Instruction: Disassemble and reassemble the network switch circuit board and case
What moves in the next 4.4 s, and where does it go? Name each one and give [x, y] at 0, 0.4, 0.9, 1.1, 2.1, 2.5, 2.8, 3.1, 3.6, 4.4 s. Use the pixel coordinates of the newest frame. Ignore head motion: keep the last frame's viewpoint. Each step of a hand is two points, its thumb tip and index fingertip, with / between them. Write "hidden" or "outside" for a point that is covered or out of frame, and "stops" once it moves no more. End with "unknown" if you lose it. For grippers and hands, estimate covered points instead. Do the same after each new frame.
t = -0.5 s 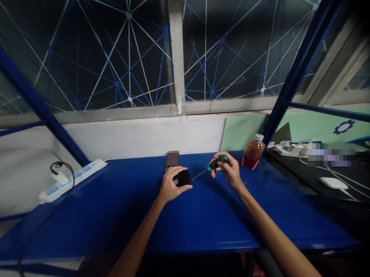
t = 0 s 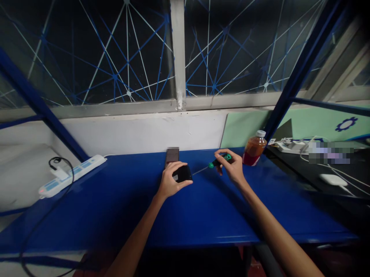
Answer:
left hand: [192, 181]/[188, 165] [192, 181]/[188, 165] [191, 180]/[188, 165] [191, 180]/[187, 165] [189, 179]/[186, 166] [189, 179]/[186, 166] [189, 180]/[186, 167] [189, 181]/[186, 171] [188, 180]/[180, 177] [186, 178]/[178, 177]

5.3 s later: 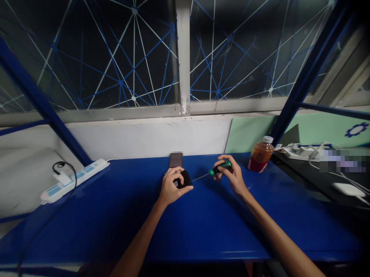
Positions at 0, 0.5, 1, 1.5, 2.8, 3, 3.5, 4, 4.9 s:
black network switch: [177, 182] [178, 181] [178, 182] [179, 184] [179, 185] [178, 189] [178, 193] [177, 193] [182, 193]
green and black screwdriver: [213, 172] [212, 170] [214, 171] [214, 172] [213, 172] [218, 170] stops

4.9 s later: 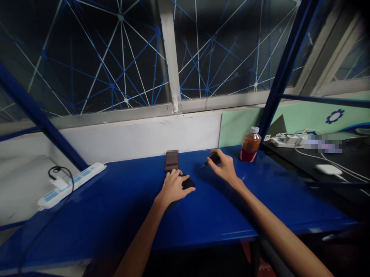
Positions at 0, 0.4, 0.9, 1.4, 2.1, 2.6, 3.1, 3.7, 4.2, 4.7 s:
black network switch: [178, 187] [178, 189] [177, 194] [177, 196] [180, 195] [176, 191] [173, 188] stops
left hand: [194, 188]/[190, 176] [192, 182]/[184, 173] [189, 181]/[182, 173] [189, 178]/[190, 179] [189, 176]/[185, 186] [186, 172]/[182, 178] [183, 171]/[179, 174] [188, 177]/[192, 171] [191, 177]/[193, 176] [191, 176]/[193, 176]

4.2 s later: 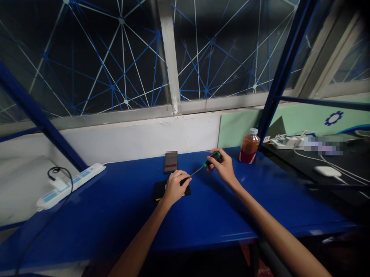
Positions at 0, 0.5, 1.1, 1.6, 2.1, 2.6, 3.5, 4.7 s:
left hand: [191, 178]/[192, 177] [190, 177]/[192, 177] [191, 178]/[193, 178] [191, 178]/[193, 180] [192, 179]/[193, 177] [191, 178]/[194, 179] [192, 180]/[194, 182] [196, 192]/[192, 169]

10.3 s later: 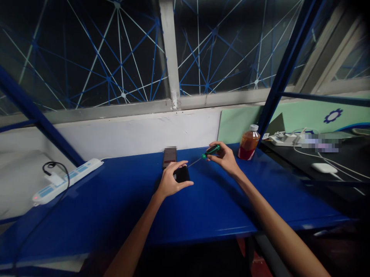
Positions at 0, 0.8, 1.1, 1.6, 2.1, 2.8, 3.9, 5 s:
right hand: [208, 156]/[211, 146] [210, 157]/[211, 148] [209, 155]/[211, 149] [211, 150]/[212, 152] stops

